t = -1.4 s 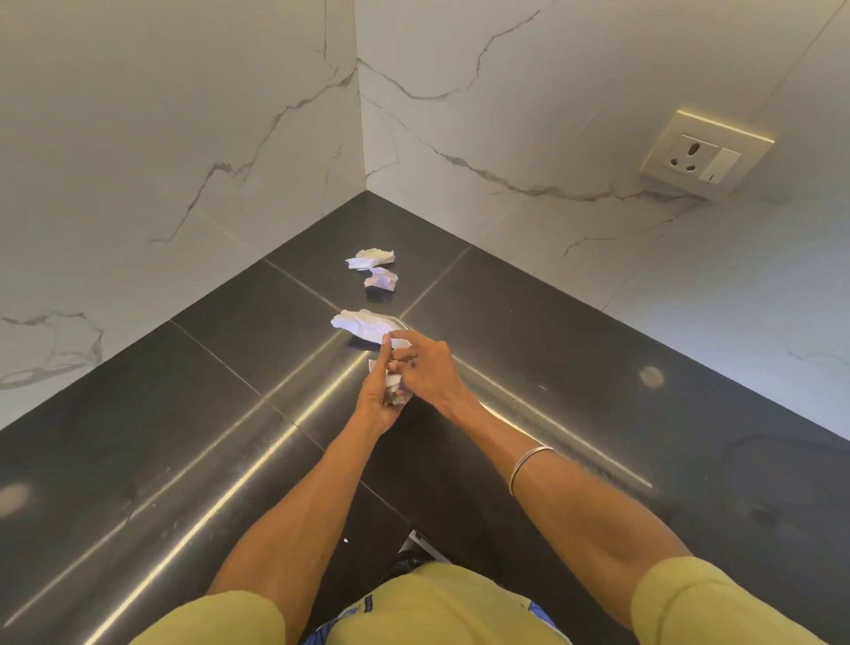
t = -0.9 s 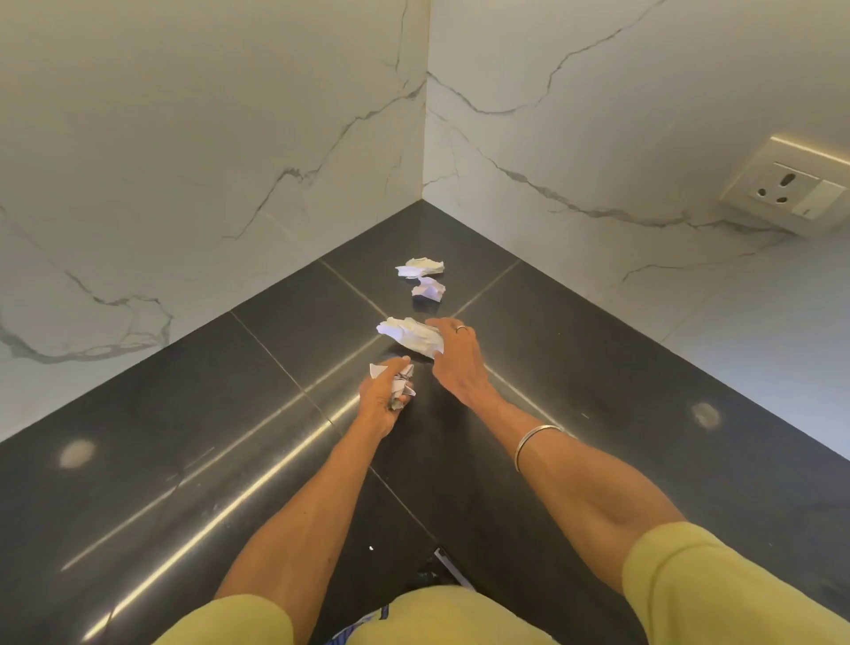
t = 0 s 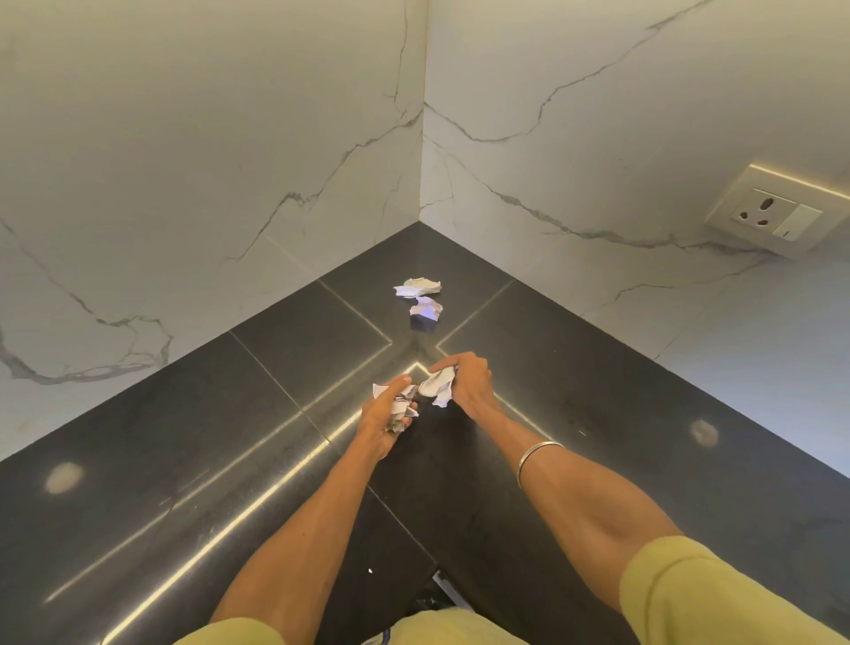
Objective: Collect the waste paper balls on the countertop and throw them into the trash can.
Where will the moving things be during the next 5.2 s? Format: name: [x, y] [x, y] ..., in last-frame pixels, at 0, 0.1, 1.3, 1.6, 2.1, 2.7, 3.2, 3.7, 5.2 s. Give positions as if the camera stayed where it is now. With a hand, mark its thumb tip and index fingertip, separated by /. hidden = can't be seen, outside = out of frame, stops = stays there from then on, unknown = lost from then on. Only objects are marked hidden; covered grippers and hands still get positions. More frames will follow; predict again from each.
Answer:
bunch of crumpled paper scraps: [400, 406] [400, 407] [376, 364] [375, 353] [376, 354] [376, 356] [380, 359] [385, 378] outside
large crumpled white paper: [437, 386] [435, 389] [401, 341] [400, 330] [401, 331] [400, 332] [405, 337] [413, 362] outside
oblong crumpled white paper: [417, 287] [417, 287] [417, 287] [417, 287] [413, 286] [406, 309] [408, 316] [420, 334] [526, 575]
left hand: [415, 383]/[413, 388] [417, 384]/[415, 389] [394, 341]/[386, 347] [391, 329]/[382, 338] [391, 332]/[384, 339] [392, 331]/[384, 338] [397, 337]/[389, 344] [399, 361]/[395, 362] outside
right hand: [461, 379]/[433, 377] [455, 381]/[428, 379] [436, 325]/[426, 293] [420, 328]/[427, 314] [427, 286]/[419, 271] [413, 310]/[410, 298] [408, 318]/[409, 317] [410, 341]/[419, 340] [524, 635]/[533, 608]

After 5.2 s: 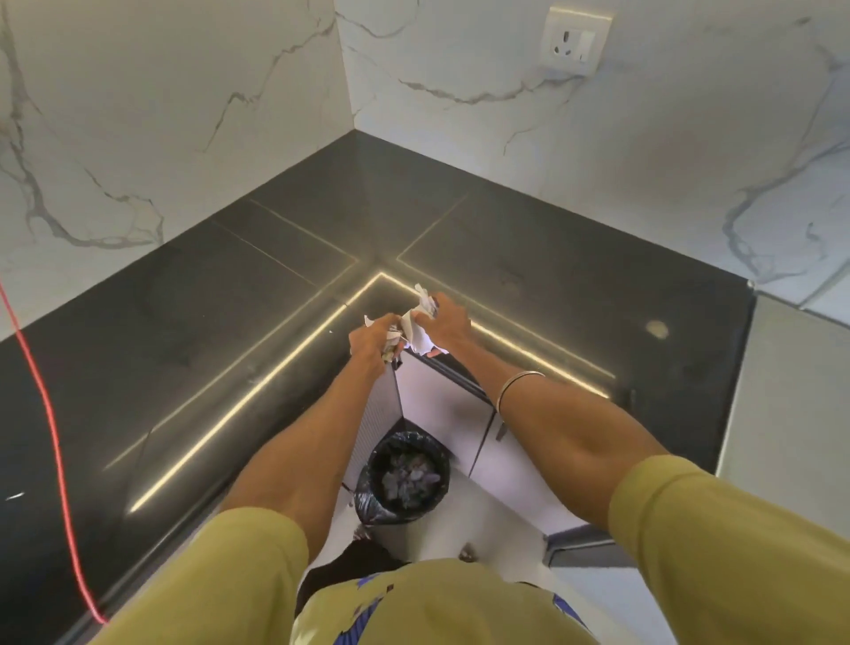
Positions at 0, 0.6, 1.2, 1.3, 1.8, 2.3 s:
bunch of crumpled paper scraps: [390, 342] [387, 415] [387, 452] [391, 460] [401, 479] hidden
large crumpled white paper: [418, 335] [414, 416] [410, 453] [412, 459] [411, 480] hidden
oblong crumpled white paper: [425, 301] [426, 377] [420, 422] [423, 432] [421, 460] hidden
left hand: [405, 324]/[398, 331] [404, 398]/[398, 403] [402, 434]/[394, 442] [407, 437]/[397, 448] [408, 458]/[403, 471] [389, 463]/[385, 474]
right hand: [417, 314]/[426, 309] [409, 390]/[426, 379] [406, 429]/[421, 421] [411, 437]/[424, 427] [415, 466]/[425, 462] [429, 474]/[431, 467]

